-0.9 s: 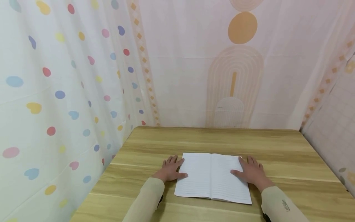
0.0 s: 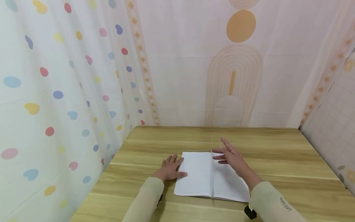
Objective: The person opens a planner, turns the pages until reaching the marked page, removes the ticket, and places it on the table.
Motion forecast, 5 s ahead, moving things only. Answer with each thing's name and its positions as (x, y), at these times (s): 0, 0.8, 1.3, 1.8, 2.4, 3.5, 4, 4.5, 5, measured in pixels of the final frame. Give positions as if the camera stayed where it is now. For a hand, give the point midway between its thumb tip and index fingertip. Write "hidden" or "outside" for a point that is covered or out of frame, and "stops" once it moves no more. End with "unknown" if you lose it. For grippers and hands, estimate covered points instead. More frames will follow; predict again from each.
right hand: (211, 142) (210, 167) (226, 162) (224, 163) (222, 155) (198, 166) (193, 177) (191, 177) (210, 161)

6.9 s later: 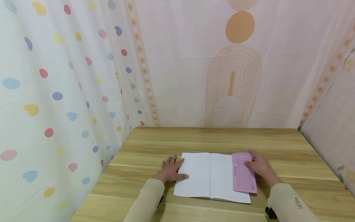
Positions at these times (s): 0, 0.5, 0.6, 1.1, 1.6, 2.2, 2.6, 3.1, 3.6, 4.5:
pink paper ticket: (244, 173) (262, 175) (264, 176) (269, 177) (270, 173) stops
right hand: (238, 156) (255, 157) (257, 157) (260, 159) (252, 156) (231, 166) (230, 170) stops

